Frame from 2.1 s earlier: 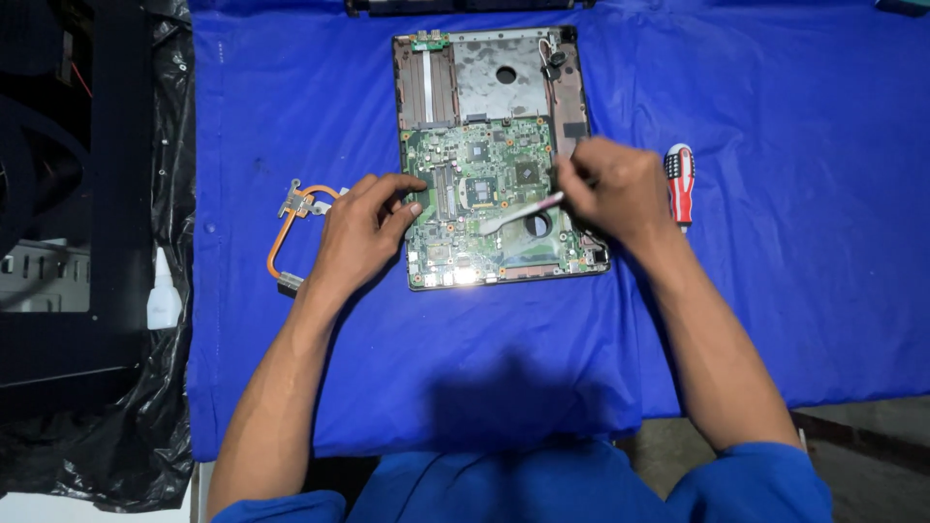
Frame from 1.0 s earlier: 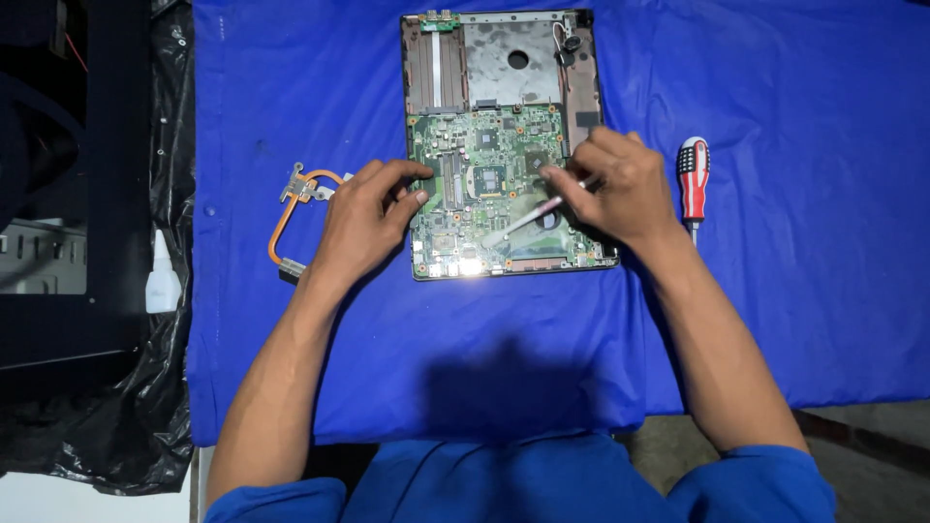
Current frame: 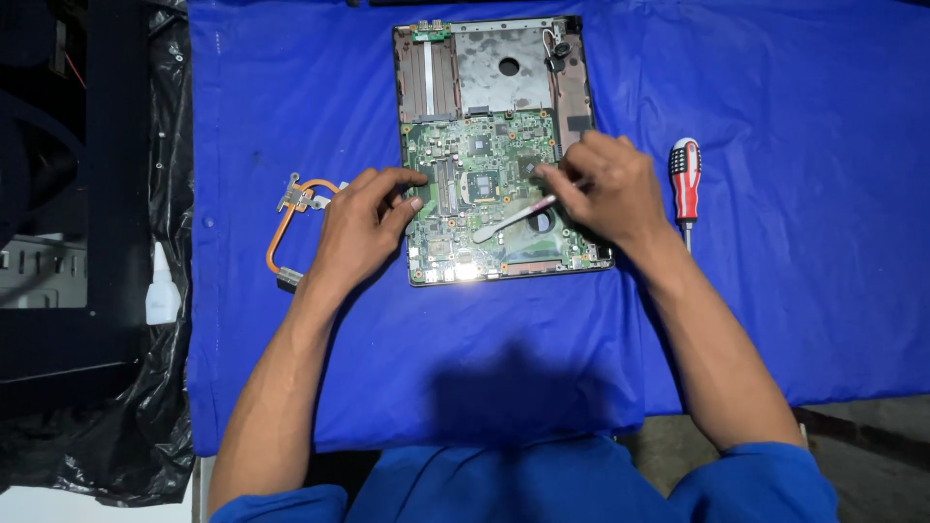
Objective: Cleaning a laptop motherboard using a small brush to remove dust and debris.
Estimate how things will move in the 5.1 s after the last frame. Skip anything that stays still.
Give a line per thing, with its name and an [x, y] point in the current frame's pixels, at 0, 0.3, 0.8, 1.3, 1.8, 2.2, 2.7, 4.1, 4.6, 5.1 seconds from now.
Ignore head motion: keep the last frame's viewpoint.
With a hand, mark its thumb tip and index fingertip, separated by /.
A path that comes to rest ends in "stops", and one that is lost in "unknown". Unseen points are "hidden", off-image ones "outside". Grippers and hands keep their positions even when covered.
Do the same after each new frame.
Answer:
white and pink toothbrush: [529, 212] [531, 208] [544, 195] [535, 208] [547, 187] [548, 186] [535, 205] [536, 202] [544, 191] [526, 211]
right hand: [543, 170]/[571, 181] [543, 169]/[574, 180] [558, 152]/[589, 163] [550, 167]/[578, 180] [563, 143]/[595, 156] [565, 143]/[595, 158] [551, 166]/[580, 178] [553, 159]/[582, 174] [564, 147]/[591, 163] [540, 171]/[570, 187]

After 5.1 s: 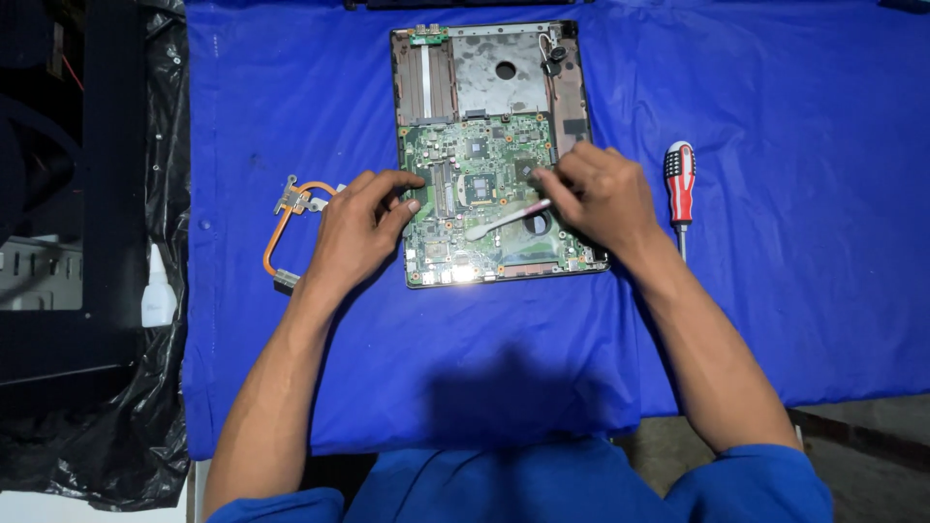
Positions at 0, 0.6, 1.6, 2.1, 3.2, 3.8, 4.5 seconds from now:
white and pink toothbrush: [523, 212] [543, 187] [540, 193] [549, 194] [534, 202] [539, 202] [552, 198]
right hand: [536, 173]/[566, 188] [563, 144]/[591, 160] [566, 154]/[590, 171] [571, 154]/[595, 167] [551, 164]/[580, 180] [538, 175]/[578, 179] [564, 155]/[593, 170]

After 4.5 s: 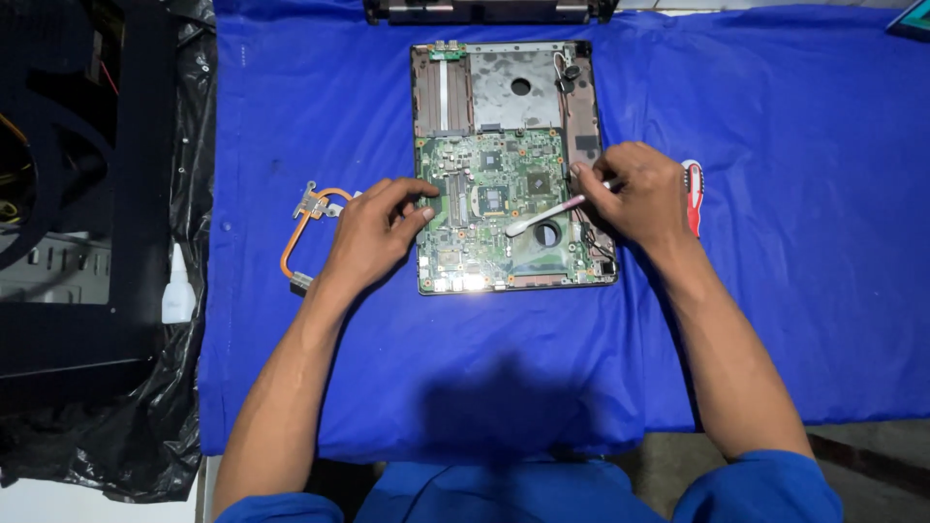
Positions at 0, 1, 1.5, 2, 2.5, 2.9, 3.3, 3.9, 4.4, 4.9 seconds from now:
white and pink toothbrush: [561, 208] [592, 157] [581, 159] [584, 146] [608, 147] [608, 169] [615, 160] [614, 161] [606, 168] [614, 157]
right hand: [574, 166]/[602, 181] [613, 135]/[640, 151] [594, 156]/[619, 159] [615, 127]/[626, 135] [635, 137]/[653, 149] [637, 146]/[652, 161] [656, 130]/[667, 152] [651, 132]/[664, 152] [641, 137]/[656, 160] [657, 128]/[670, 151]

